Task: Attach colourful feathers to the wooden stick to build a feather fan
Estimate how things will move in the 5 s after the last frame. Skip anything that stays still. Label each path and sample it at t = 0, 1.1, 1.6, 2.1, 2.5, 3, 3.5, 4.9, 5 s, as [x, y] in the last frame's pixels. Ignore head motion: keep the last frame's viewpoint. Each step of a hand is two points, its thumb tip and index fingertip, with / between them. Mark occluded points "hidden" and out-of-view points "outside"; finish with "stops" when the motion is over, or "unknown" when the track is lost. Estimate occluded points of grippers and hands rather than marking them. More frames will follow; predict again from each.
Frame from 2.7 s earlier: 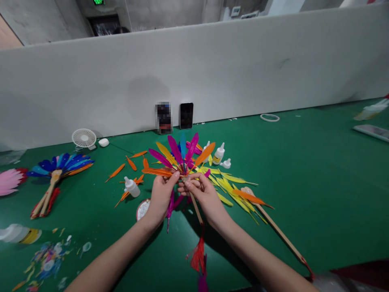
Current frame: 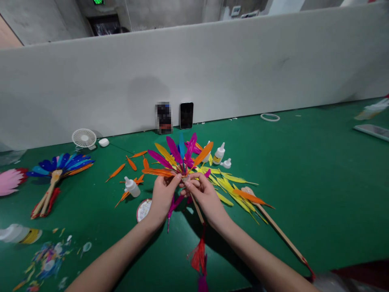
left hand: [181, 174]/[177, 176] [182, 173]/[180, 175] [180, 172]/[178, 173] [170, 165]/[167, 166] [151, 152]/[152, 155] [152, 154]/[148, 155] [141, 149]/[143, 154] stops

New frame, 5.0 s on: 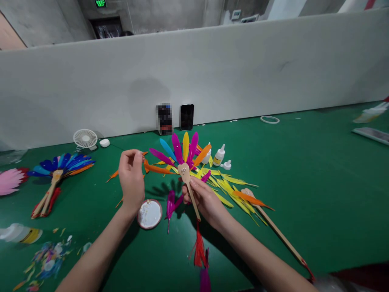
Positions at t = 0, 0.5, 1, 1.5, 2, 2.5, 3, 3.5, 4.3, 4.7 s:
colourful feather fan with wooden handle and red tassel: [184, 168] [194, 162] [199, 159] [211, 159] [200, 159] [197, 163] [187, 169] [175, 182] [180, 183] [177, 193]
magenta feather: [205, 276] [204, 284] [198, 254] [172, 201] [172, 198] [178, 192] [173, 198] [167, 201] [169, 204] [170, 212]
left hand: [142, 151]/[143, 156] [207, 280]/[212, 266] [192, 231]/[193, 234] [170, 200]/[177, 200] [186, 222]/[182, 206] [184, 220]/[179, 198] [177, 203]/[178, 191] [174, 200]/[178, 190] [173, 203]/[177, 207] [176, 209]/[179, 213]
right hand: [187, 180]/[183, 181] [196, 172]/[192, 174] [199, 169]/[199, 173] [208, 167]/[211, 161] [200, 171]/[205, 162] [196, 172]/[201, 164] [187, 181]/[192, 175] [175, 194]/[182, 192] [182, 192]/[183, 190] [179, 204]/[177, 198]

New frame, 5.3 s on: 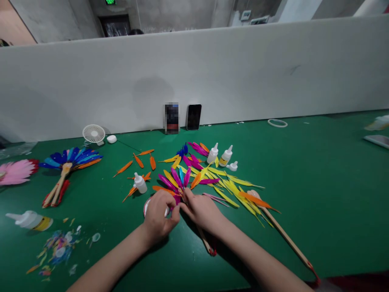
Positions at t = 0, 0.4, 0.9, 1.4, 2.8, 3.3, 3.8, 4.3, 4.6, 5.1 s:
orange feather: [139, 161] [139, 161] [138, 160] [140, 161] [142, 159] [135, 158] [162, 165] [182, 175] [181, 172] [161, 157]
left hand: [176, 202]/[175, 210] [116, 155]/[116, 162] [141, 166]/[145, 161] [141, 164]/[144, 166] [136, 164]/[138, 163] [134, 162]/[136, 161] [150, 168]/[155, 166] [167, 166]/[169, 165] [179, 164]/[175, 164] [171, 156]/[169, 163]
right hand: [182, 202]/[183, 197] [183, 198]/[184, 195] [182, 202]/[183, 197] [184, 196]/[185, 195] [185, 193]/[183, 188] [185, 193]/[182, 186] [194, 179]/[183, 168] [199, 174]/[197, 177] [195, 178]/[193, 177] [185, 189]/[190, 188]

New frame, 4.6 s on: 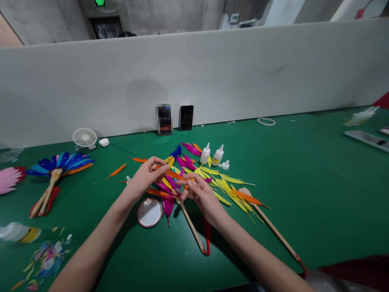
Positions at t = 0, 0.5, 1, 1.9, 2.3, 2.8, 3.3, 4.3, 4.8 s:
colourful feather fan with wooden handle and red tassel: [179, 196] [179, 195] [177, 184] [192, 168] [187, 172] [189, 171] [195, 166] [205, 162] [205, 162]
orange feather: [173, 174] [152, 161] [107, 144] [123, 182] stops
magenta feather: [170, 206] [170, 206] [170, 206] [170, 206] [172, 204] [175, 189] [175, 189] [177, 182] [176, 183]
left hand: [170, 166]/[167, 167] [162, 159]/[160, 166] [110, 137]/[113, 150] [155, 194]/[159, 194] [155, 193]/[162, 195] [171, 191]/[164, 195] [167, 186]/[166, 190] [183, 195]/[183, 195] [175, 184]/[178, 184]
right hand: [187, 180]/[185, 179] [178, 191]/[183, 190] [179, 195]/[178, 190] [192, 178]/[194, 174] [187, 181]/[188, 178] [189, 179]/[191, 176] [195, 176]/[197, 173] [203, 172]/[209, 169] [202, 173]/[207, 169]

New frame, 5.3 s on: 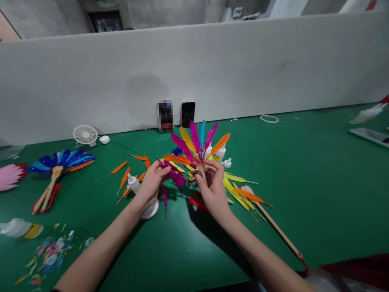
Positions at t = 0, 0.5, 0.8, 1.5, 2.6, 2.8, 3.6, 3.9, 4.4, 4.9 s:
colourful feather fan with wooden handle and red tassel: [201, 161] [195, 164] [201, 159] [194, 165] [194, 162] [191, 165] [194, 165] [180, 171] [181, 173] [185, 175]
magenta feather: [174, 174] [174, 172] [184, 162] [154, 156] [189, 165] [195, 165] [203, 160] [188, 167] [213, 167] [208, 166]
left hand: [173, 167]/[170, 165] [174, 165]/[171, 163] [179, 181]/[178, 168] [168, 163]/[166, 168] [188, 187]/[188, 194] [187, 188]/[186, 196] [179, 191]/[181, 192] [187, 178]/[191, 180] [187, 177]/[188, 182] [192, 182]/[192, 186]
right hand: [196, 175]/[204, 164] [192, 177]/[199, 166] [196, 173]/[206, 164] [192, 178]/[197, 169] [187, 182]/[189, 179] [187, 182]/[193, 190] [192, 174]/[192, 181] [184, 183]/[185, 189] [194, 172]/[194, 175] [191, 175]/[192, 178]

